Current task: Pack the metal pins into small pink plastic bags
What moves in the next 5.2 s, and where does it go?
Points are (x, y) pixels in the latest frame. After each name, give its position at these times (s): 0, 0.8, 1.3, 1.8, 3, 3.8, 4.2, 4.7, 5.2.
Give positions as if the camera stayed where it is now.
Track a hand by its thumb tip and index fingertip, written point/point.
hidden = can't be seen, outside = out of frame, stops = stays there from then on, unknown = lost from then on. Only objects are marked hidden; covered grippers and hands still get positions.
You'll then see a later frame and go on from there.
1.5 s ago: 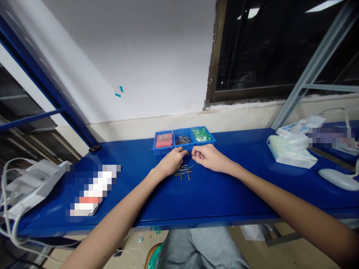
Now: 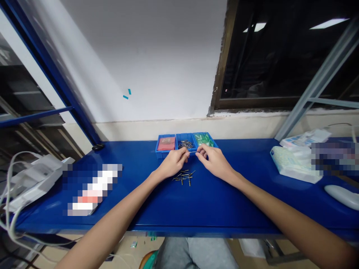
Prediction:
left hand: (189, 153)/(188, 160) (191, 155)/(193, 155) (192, 154)/(195, 153) (191, 157)/(193, 157) (191, 164)/(191, 163) (187, 156)/(187, 156) (188, 159)/(192, 155) (186, 162)/(188, 163) (185, 161)/(187, 162)
right hand: (197, 154)/(197, 155) (194, 158)/(196, 161) (193, 158)/(194, 163) (195, 154)/(195, 159) (205, 182)/(197, 177) unknown

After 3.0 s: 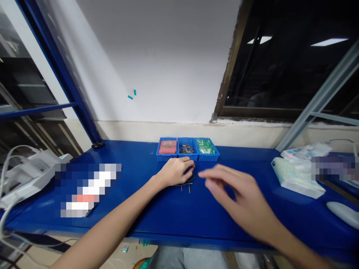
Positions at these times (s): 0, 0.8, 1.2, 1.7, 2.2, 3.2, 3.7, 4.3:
left hand: (192, 169)/(192, 169) (188, 162)/(188, 161) (189, 165)/(193, 161) (187, 167)/(188, 168) (186, 166)/(188, 167) (189, 167)/(190, 168) (196, 173)/(195, 174) (195, 167)/(201, 160)

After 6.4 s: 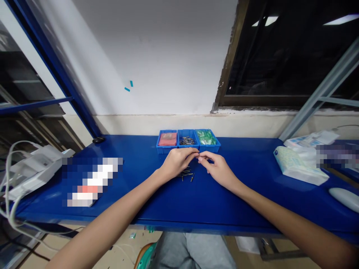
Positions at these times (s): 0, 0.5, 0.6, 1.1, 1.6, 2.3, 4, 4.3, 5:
left hand: (197, 155)/(200, 154) (194, 152)/(198, 147) (192, 150)/(197, 144) (197, 153)/(192, 152) (182, 135)/(179, 137) (188, 138)/(189, 139) unknown
right hand: (199, 158)/(196, 159) (201, 156)/(198, 157) (200, 158)/(197, 158) (199, 158)/(198, 163) (207, 140)/(207, 126) (204, 137)/(201, 136) (215, 173)/(204, 167) (199, 176)/(188, 178) (200, 178)/(191, 180)

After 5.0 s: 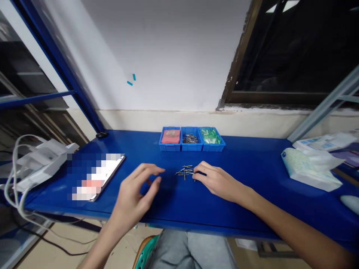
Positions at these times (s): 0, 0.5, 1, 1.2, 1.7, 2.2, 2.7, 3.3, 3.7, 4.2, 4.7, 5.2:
thin metal pin: (195, 179) (198, 174) (200, 166) (202, 161) (199, 165) (196, 157) (199, 154) (198, 156) (198, 156) (199, 155) (196, 155) (199, 156)
left hand: (162, 178)/(165, 172) (187, 153)/(193, 152) (189, 159)/(193, 159) (191, 160)/(195, 160) (194, 171)/(195, 162) (194, 153)/(196, 157) (198, 158)/(202, 150) (198, 155)/(195, 156) (193, 151)/(196, 148) (197, 155)/(200, 155) (194, 158)/(193, 158) (198, 155)/(199, 155)
right hand: (203, 177)/(194, 179) (202, 175)/(197, 176) (202, 167)/(199, 168) (202, 163)/(200, 160) (200, 165)/(201, 166) (200, 158)/(200, 162) (201, 155)/(206, 165) (200, 156)/(198, 161) (198, 157)/(198, 157) (198, 156)/(199, 163) (200, 154)/(200, 165) (198, 159)/(196, 160)

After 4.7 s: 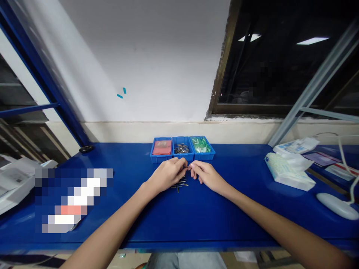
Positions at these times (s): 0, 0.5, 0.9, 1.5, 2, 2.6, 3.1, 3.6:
thin metal pin: hidden hidden hidden (181, 177) (183, 176) (183, 175) (184, 169) (184, 166)
left hand: (186, 169)/(186, 169) (190, 166)/(191, 166) (186, 165)/(185, 163) (176, 162)/(179, 159) (180, 178)/(182, 178) (178, 175)/(181, 175) (180, 171)/(182, 172) (185, 167)/(184, 168)
right hand: (192, 164)/(193, 175) (191, 169)/(189, 171) (193, 167)/(188, 168) (187, 173)/(184, 174) (186, 176)/(185, 177) (188, 174)/(188, 175) (188, 169)/(186, 171) (186, 166)/(184, 169)

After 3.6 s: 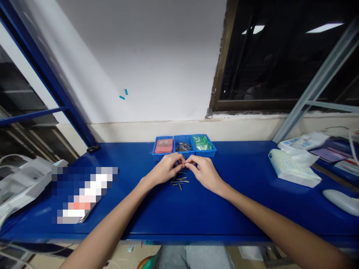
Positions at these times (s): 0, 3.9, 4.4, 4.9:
right hand: (186, 163)/(184, 166) (187, 169)/(185, 173) (191, 169)/(186, 171) (192, 168)/(186, 167)

